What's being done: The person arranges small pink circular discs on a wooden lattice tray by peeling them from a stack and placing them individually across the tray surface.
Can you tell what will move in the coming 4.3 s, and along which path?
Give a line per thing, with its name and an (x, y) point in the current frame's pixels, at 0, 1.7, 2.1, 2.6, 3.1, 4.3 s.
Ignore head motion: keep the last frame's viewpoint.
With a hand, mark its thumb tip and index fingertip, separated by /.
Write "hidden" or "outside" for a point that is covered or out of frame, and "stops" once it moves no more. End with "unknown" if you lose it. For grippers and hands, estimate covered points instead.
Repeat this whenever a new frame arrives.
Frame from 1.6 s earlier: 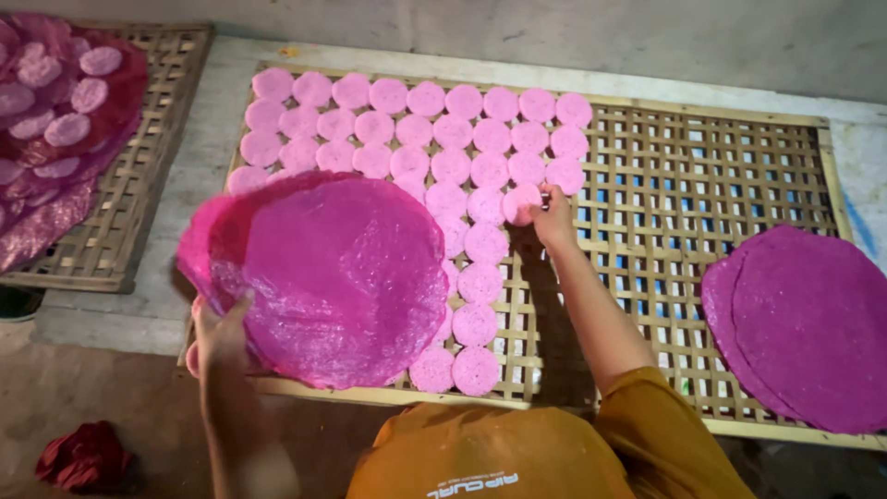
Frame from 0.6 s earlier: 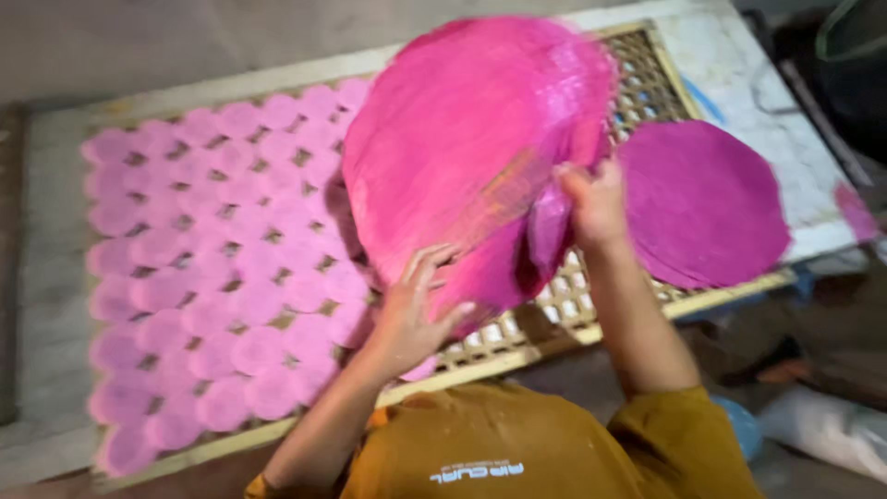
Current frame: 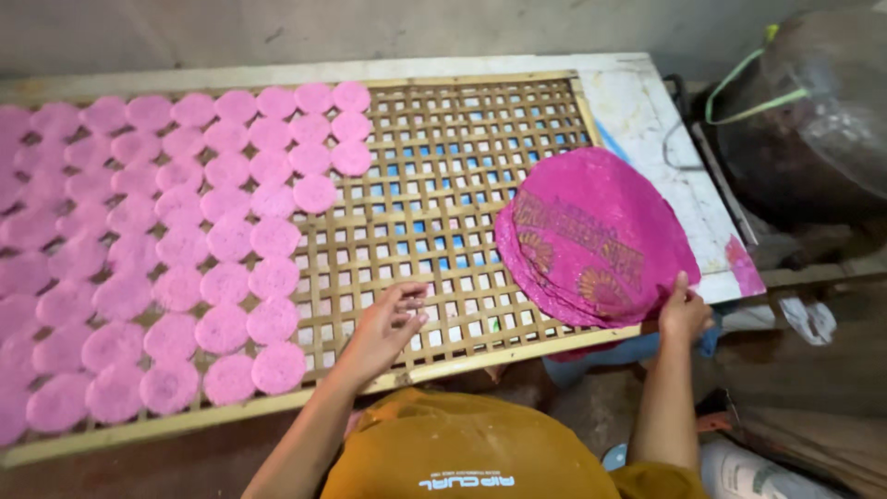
magenta plastic sheet with gold print: (596, 236) (644, 231) hidden hidden hidden hidden
stack of purple plastic sheets: (589, 249) (626, 257) hidden hidden hidden hidden
left hand: (425, 317)/(424, 290) (318, 382)/(308, 362) outside outside outside outside
right hand: (674, 270)/(683, 285) (613, 280)/(632, 277) (88, 370)/(84, 343) outside outside outside

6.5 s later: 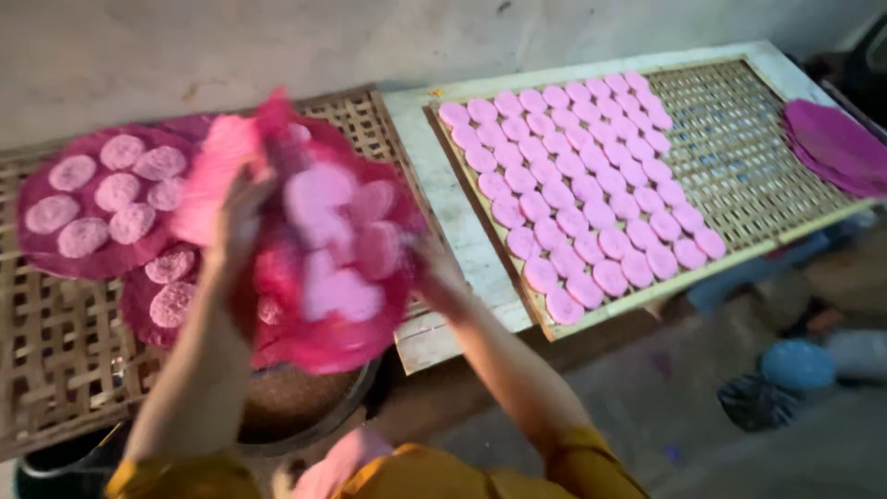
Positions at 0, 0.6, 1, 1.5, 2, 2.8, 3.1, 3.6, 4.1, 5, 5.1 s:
dark red round plastic sheet: (333, 243) (637, 164) (620, 152) stops
pink disc: hidden (701, 148) (663, 169) (671, 141) (695, 122) (711, 107) stops
pink disc: hidden (674, 109) (645, 125) (645, 125) (645, 125) (666, 122) (672, 152) (678, 143) (658, 165) stops
pink disc: hidden (625, 81) (619, 102) (619, 102) (619, 102) (619, 102) (595, 99) (575, 112) (666, 163) (663, 180) (663, 180)
pink disc: hidden (714, 180) (681, 163) (681, 163) (681, 163) (681, 163) (681, 163) (681, 163) (628, 188) (655, 210) (654, 211)
pink disc: hidden (651, 159) (651, 135) (651, 135) (651, 135) (651, 135) (651, 135) (651, 135) (651, 135) (660, 112) (654, 118)
pink disc: hidden (652, 212) (663, 171) stops
pink disc: hidden (605, 200) (636, 131) stops
left hand: (265, 174)/(262, 156) (570, 105)/(558, 83) (624, 174)/(619, 162) (675, 153)/(667, 147) (612, 121)/(599, 105) (680, 122)/(662, 108) (604, 108)/(584, 92) (587, 117)/(575, 109) (648, 169)/(639, 152) (623, 144)/(609, 124) (613, 147)/(601, 131)
right hand: (399, 261)/(391, 242) (718, 195)/(709, 185) (710, 191)/(713, 181) (694, 169)/(684, 169) (699, 120)/(696, 112) (679, 127)/(664, 132) (683, 142)/(672, 134) (689, 132)/(691, 117) (690, 149)/(683, 142) (701, 167)/(699, 156) (704, 165)/(704, 153)

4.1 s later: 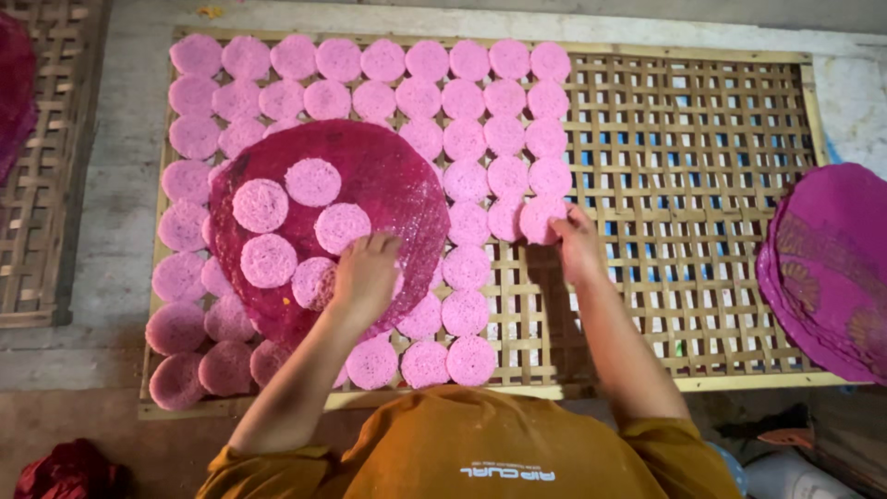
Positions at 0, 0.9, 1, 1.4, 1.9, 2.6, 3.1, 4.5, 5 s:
pink disc: (542, 219) (556, 230) stops
pink disc: (381, 277) (517, 272) (521, 271) (482, 260) stops
pink disc: (342, 227) (366, 215) (369, 217) (446, 258) (558, 277) (528, 268) stops
pink disc: (315, 283) (315, 283) (315, 283) (315, 283) (327, 274) (437, 334) (488, 324) (478, 306) (478, 306)
pink disc: (268, 261) (268, 261) (268, 261) (268, 261) (268, 261) (268, 261) (248, 254) (478, 363) (480, 358)
pink disc: (259, 205) (259, 205) (259, 205) (259, 205) (259, 205) (259, 205) (259, 205) (241, 187) (412, 278)
left hand: (398, 267)/(400, 237) (373, 223)/(354, 191) (370, 220)/(355, 194) (441, 275)/(436, 251) (316, 280)/(310, 247) (376, 345)/(374, 308) (245, 262)/(221, 239) (232, 196)/(212, 194) (404, 277)/(398, 267)
right hand: (550, 221)/(550, 205) (522, 264)/(526, 247) (526, 263)/(532, 246) (511, 272)/(502, 267) (555, 277)/(569, 256) (447, 327)/(439, 320) (483, 323)/(493, 301) (463, 354)/(472, 328) (470, 305)/(452, 296)

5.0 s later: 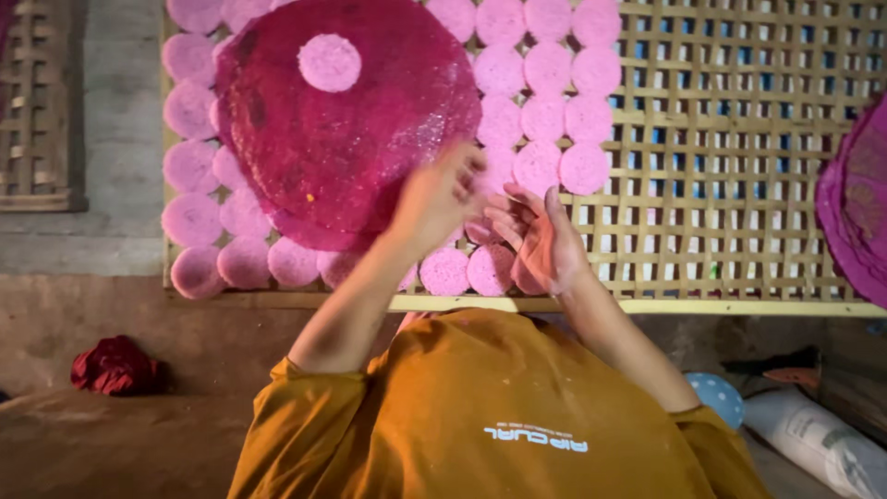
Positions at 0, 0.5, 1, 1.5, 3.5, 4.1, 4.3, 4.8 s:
dark red round plastic sheet: (348, 121) (348, 121) (348, 121) (348, 121) hidden outside stops
round magenta plastic sheet: hidden hidden hidden hidden hidden (649, 94) (667, 161) (639, 154)
pink disc: (474, 180) (567, 216) (564, 212) (569, 201) (569, 201) hidden hidden hidden
pink disc: (330, 62) (322, 61) (330, 61) (593, 240) (773, 267) (773, 267) hidden hidden
left hand: (476, 177)/(467, 167) (328, 88)/(292, 55) (331, 60)/(320, 55) (522, 212)/(511, 154) (477, 123)/(462, 109) (804, 185)/(813, 157) (809, 236)/(808, 189) (695, 104)/(675, 85)
right hand: (546, 202)/(520, 196) (576, 224)/(579, 206) (570, 211)/(588, 182) (594, 234)/(591, 217) unknown

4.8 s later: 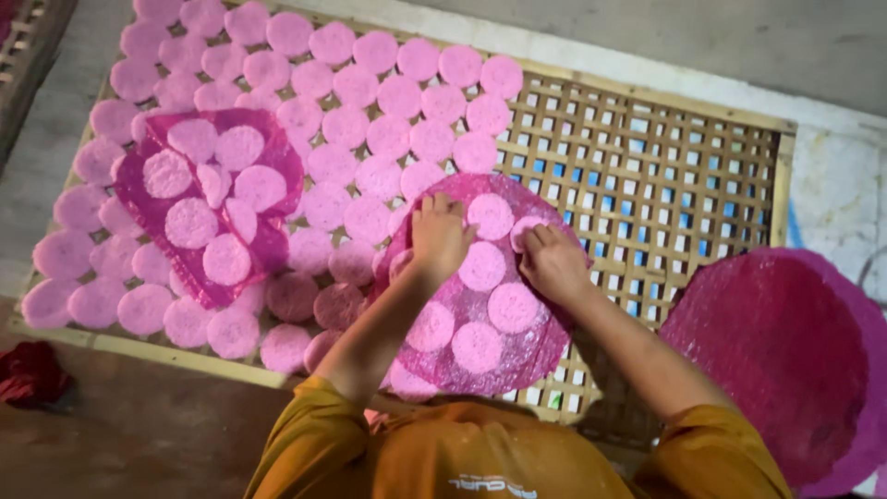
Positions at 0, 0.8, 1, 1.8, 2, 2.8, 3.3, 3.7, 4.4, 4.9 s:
pink disc: (529, 234) (523, 74) (516, 69) (528, 69) stops
pink disc: (489, 216) (480, 188) (477, 183) (575, 87) (558, 82) (570, 79) stops
pink disc: (427, 215) (427, 215) (427, 215) (427, 215) (427, 215) (482, 188) (532, 119) (513, 101) stops
pink disc: (481, 266) (481, 266) (481, 266) (481, 266) (481, 266) (481, 266) (489, 254) (491, 246) (547, 114) (542, 105)
pink disc: (402, 266) (402, 266) (402, 266) (402, 266) (402, 266) (402, 266) (402, 266) (402, 266) (411, 247) (418, 236)
left hand: (476, 229)/(462, 210) (481, 195)/(477, 180) (478, 193)/(475, 176) (418, 195)/(393, 178) (415, 201)/(398, 191) (493, 193)/(474, 173) (483, 249)/(471, 225) (491, 241)/(485, 227) (406, 230)/(400, 208) (419, 242)/(418, 239)
right hand: (528, 250)/(526, 241) (529, 72)/(533, 57) (524, 71)/(529, 52) (575, 83)/(578, 68) (557, 82)/(564, 63) (491, 176)/(479, 174) (539, 113)/(542, 97) (524, 163)/(533, 172) (558, 111)/(558, 90) (502, 151)/(501, 162)

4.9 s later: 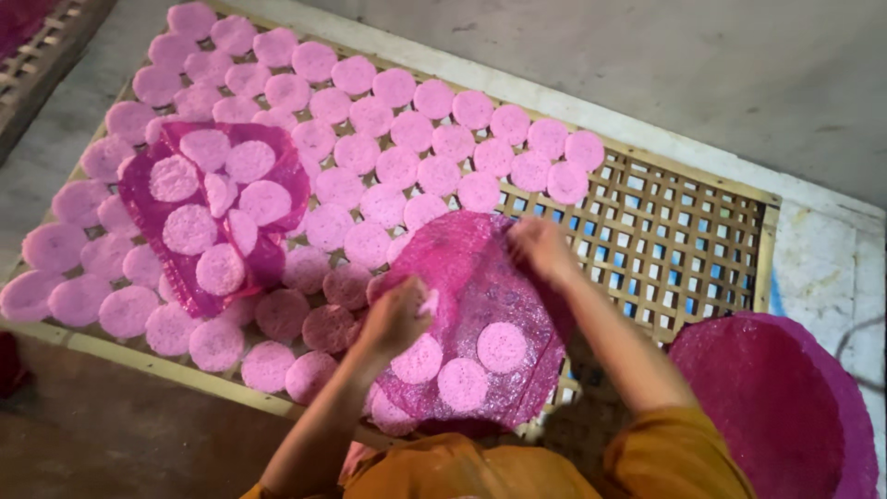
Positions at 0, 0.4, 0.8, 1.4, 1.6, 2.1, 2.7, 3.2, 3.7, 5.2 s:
round magenta plastic sheet: (468, 322) (468, 322) (468, 322) (467, 315) (431, 271) (378, 246) (378, 246) (378, 246) (378, 246) (360, 254)
pink disc: (424, 301) (507, 271) (505, 200) (496, 191) stops
pink disc: (502, 347) (502, 347) (502, 347) (482, 345) (445, 312) (390, 274) (396, 282) (411, 269) (549, 215) (542, 209)
pink disc: (462, 384) (462, 384) (462, 384) (439, 378) (391, 345) (347, 302) (356, 313) (358, 314) (358, 311) (497, 227)
pink disc: (416, 358) (416, 358) (416, 358) (399, 351) (345, 320) (301, 265) stops
left hand: (425, 308)/(424, 305) (431, 289)/(412, 259) (393, 286)/(386, 250) (394, 285)/(400, 271) (326, 241)/(334, 224) (342, 293)/(353, 265) (353, 313)/(358, 293) (355, 316)/(360, 297) (356, 313)/(363, 296) (271, 241)/(265, 233)
right hand: (519, 223)/(516, 232) (520, 258)/(517, 242) (523, 197)/(528, 181) (541, 335)/(554, 331) (514, 316)/(522, 309) (381, 307)/(383, 284) (390, 312)/(391, 287) (420, 274)/(420, 264) (552, 215)/(553, 209) (504, 228)/(511, 208)

